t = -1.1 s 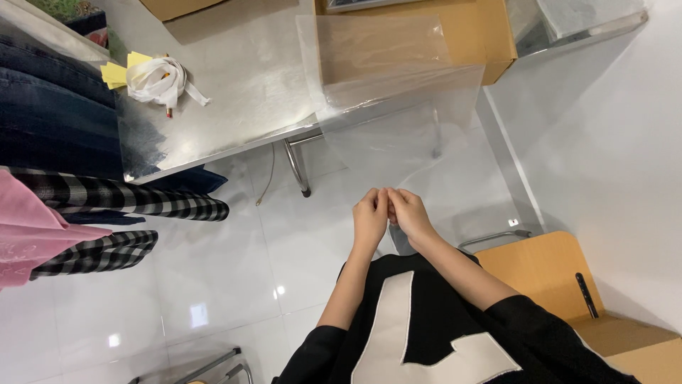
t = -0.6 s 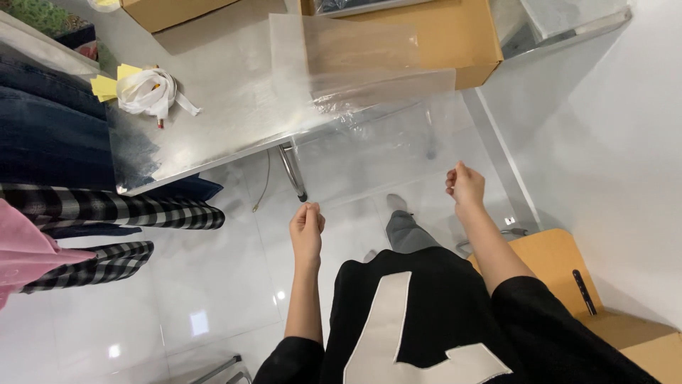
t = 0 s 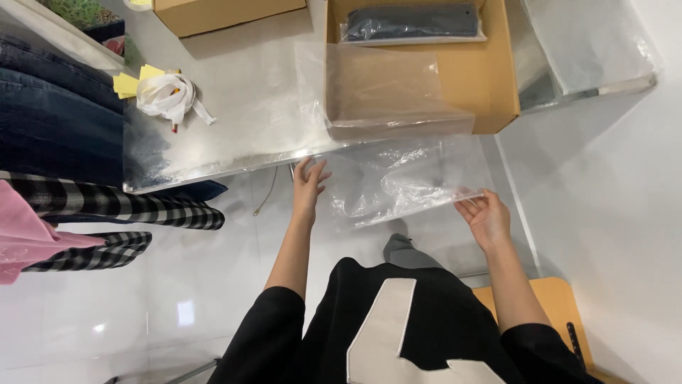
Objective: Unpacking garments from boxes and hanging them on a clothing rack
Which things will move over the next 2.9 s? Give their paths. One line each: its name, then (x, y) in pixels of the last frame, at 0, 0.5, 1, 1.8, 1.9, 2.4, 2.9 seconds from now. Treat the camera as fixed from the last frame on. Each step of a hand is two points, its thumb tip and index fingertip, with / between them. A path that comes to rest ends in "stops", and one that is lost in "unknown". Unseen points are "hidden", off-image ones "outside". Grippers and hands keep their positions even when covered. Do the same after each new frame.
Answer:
clear plastic bag: (392, 137) (393, 110) (393, 109) (461, 150) (452, 159) (601, 87) (634, 62)
left hand: (321, 163)/(309, 157) (322, 134)/(324, 133) (316, 137)/(314, 133) (342, 128)/(332, 86) (349, 114)/(339, 81) (482, 79)/(489, 67) (530, 26)/(538, 9)
right hand: (485, 187)/(479, 193) (472, 145)/(477, 137) (486, 108)/(480, 107) (581, 154)/(615, 103) (578, 149)/(611, 102) outside outside

